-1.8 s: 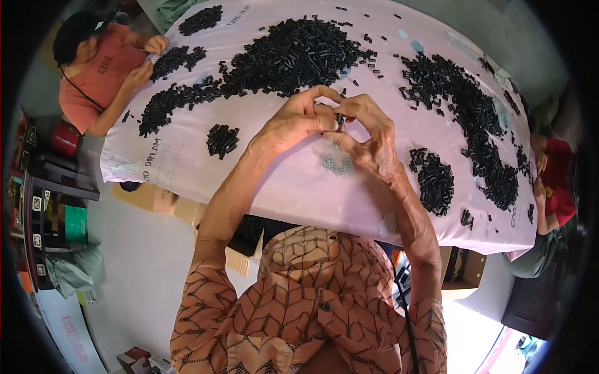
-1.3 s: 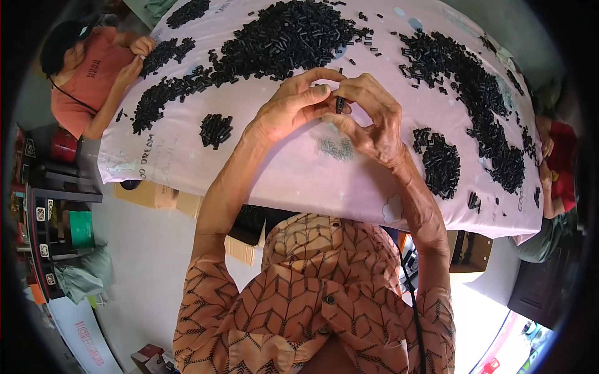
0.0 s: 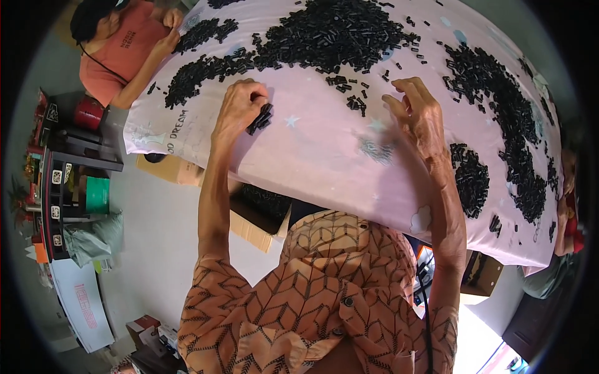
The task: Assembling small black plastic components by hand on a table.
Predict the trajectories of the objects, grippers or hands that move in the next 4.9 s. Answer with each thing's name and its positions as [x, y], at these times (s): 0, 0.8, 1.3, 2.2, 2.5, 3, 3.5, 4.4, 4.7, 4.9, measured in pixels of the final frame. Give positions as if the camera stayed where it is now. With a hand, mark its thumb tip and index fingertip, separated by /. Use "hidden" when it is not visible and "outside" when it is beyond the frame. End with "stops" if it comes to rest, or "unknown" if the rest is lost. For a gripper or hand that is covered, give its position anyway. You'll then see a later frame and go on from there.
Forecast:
small black plastic piece: hidden hidden [390, 76] [371, 105] [376, 90] [377, 83] [386, 89] [361, 63] [368, 62] [368, 64]
left hand: [261, 97]/[263, 94] [328, 82]/[334, 79] [379, 83]/[386, 77] [372, 115]/[376, 106] [377, 100]/[376, 87] [369, 84]/[375, 75] [376, 90]/[381, 83] [353, 64]/[362, 61] [358, 64]/[367, 60] [359, 66]/[367, 62]
right hand: [392, 101]/[394, 89] [405, 102]/[403, 97] [391, 132]/[391, 131] [392, 118]/[389, 115] [403, 98]/[401, 91] [399, 95]/[401, 92] [401, 96]/[401, 89] [389, 102]/[387, 98] [368, 113]/[376, 107] [368, 115]/[372, 111]

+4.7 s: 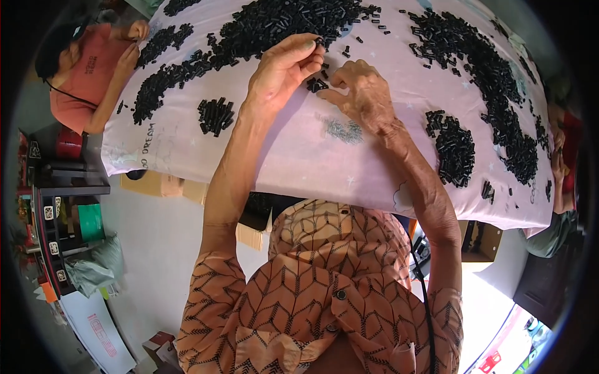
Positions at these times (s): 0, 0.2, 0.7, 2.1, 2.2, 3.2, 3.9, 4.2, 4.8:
small black plastic piece: [318, 41] [319, 44] [320, 47] [335, 58] [335, 58] [336, 64] [335, 72] [336, 67] [335, 80]
small black plastic piece: hidden [333, 91] [357, 60] [347, 62] [347, 62] [350, 68] hidden hidden hidden
left hand: [307, 45]/[317, 39] [309, 47]/[318, 41] [309, 51]/[316, 43] [326, 55]/[336, 55] [327, 56]/[336, 56] [333, 73]/[337, 60] [329, 77]/[336, 69] [327, 73]/[336, 61] [330, 83]/[336, 54]
right hand: [329, 94]/[337, 86] [330, 96]/[334, 91] [358, 69]/[347, 55] [352, 68]/[352, 65] [352, 69]/[352, 65] [356, 77]/[356, 68] [357, 92]/[349, 76] [343, 83]/[345, 72] [333, 98]/[333, 60]

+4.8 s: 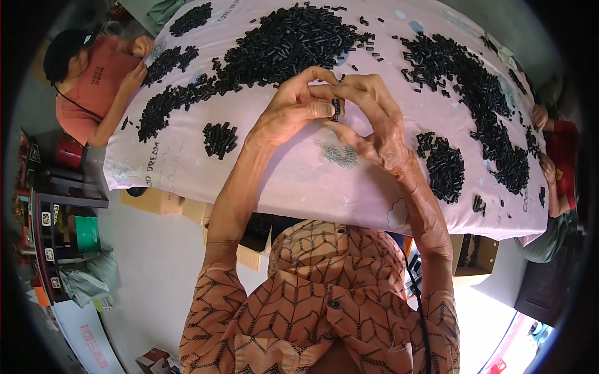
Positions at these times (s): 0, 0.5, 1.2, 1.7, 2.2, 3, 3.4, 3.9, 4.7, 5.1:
small black plastic piece: [336, 108] [338, 120] [341, 127] [306, 99] hidden hidden hidden hidden hidden hidden
small black plastic piece: hidden hidden hidden hidden hidden hidden hidden [337, 91] [328, 98] [296, 67]
left hand: [332, 111]/[338, 83] [330, 123]/[346, 87] [329, 102]/[357, 96] [295, 109]/[300, 95] [224, 115]/[226, 112] [301, 95]/[304, 96] [303, 101]/[307, 97] [329, 101]/[333, 89] [330, 103]/[335, 92] [292, 73]/[299, 61]
right hand: [334, 124]/[336, 91] [334, 132]/[335, 103] [334, 131]/[337, 110] [329, 126]/[339, 93] [352, 102]/[355, 90] [363, 102]/[361, 99] [350, 123]/[351, 119] [358, 97]/[356, 93] [353, 101]/[342, 90] [353, 103]/[351, 96]

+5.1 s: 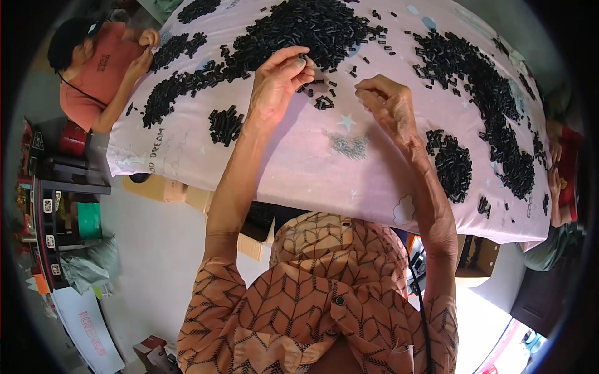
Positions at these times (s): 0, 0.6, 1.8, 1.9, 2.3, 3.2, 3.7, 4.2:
small black plastic piece: [302, 57] [291, 66] [341, 93] [340, 91] [343, 93] [347, 98] stops
left hand: [298, 63]/[305, 51] [299, 70]/[301, 56] [335, 98]/[341, 89] [333, 96]/[339, 86] [336, 95]/[340, 87] [341, 103]/[344, 93] stops
right hand: [359, 95]/[357, 89] [333, 85]/[328, 80] [366, 97]/[361, 91] [364, 95]/[361, 89] [366, 101]/[362, 95] [366, 112]/[363, 103] [367, 122]/[363, 109] [351, 120]/[356, 105]

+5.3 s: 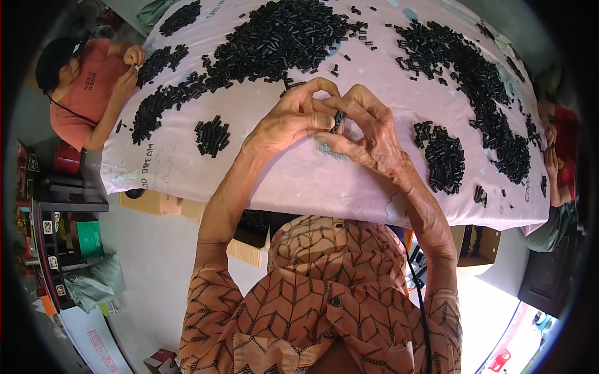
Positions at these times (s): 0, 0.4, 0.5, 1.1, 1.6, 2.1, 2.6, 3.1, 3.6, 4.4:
small black plastic piece: hidden hidden hidden hidden hidden hidden hidden [330, 80] [326, 84] [335, 108]
left hand: [330, 124]/[338, 97] [335, 119]/[348, 97] [334, 116]/[350, 99] [336, 117]/[350, 104] [259, 103]/[260, 96] [240, 106]/[242, 103] [298, 89]/[303, 85] [324, 82]/[328, 80] [323, 83]/[327, 82] [331, 109]/[336, 104]
right hand: [324, 140]/[328, 103] [324, 138]/[330, 112] [325, 136]/[332, 115] [325, 136]/[331, 119] [334, 114]/[344, 91] [343, 106]/[348, 94] [354, 108]/[348, 101] [362, 127]/[357, 121] [362, 112]/[353, 107] [357, 113]/[351, 107]

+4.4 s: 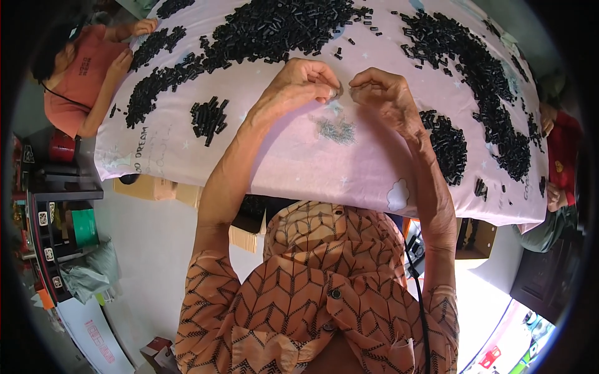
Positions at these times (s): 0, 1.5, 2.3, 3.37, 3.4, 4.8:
small black plastic piece: [337, 92] [340, 80] [296, 30] [338, 68] [338, 68] [348, 73]
left hand: [332, 92]/[338, 87] [331, 78]/[335, 74] [288, 38]/[293, 27] [334, 75]/[337, 63] [334, 75]/[337, 62] [342, 78]/[346, 68]
right hand: [359, 97]/[353, 91] [355, 86]/[353, 81] [334, 74]/[325, 68] [364, 80]/[362, 65] [362, 81]/[361, 65] [365, 85]/[364, 80]

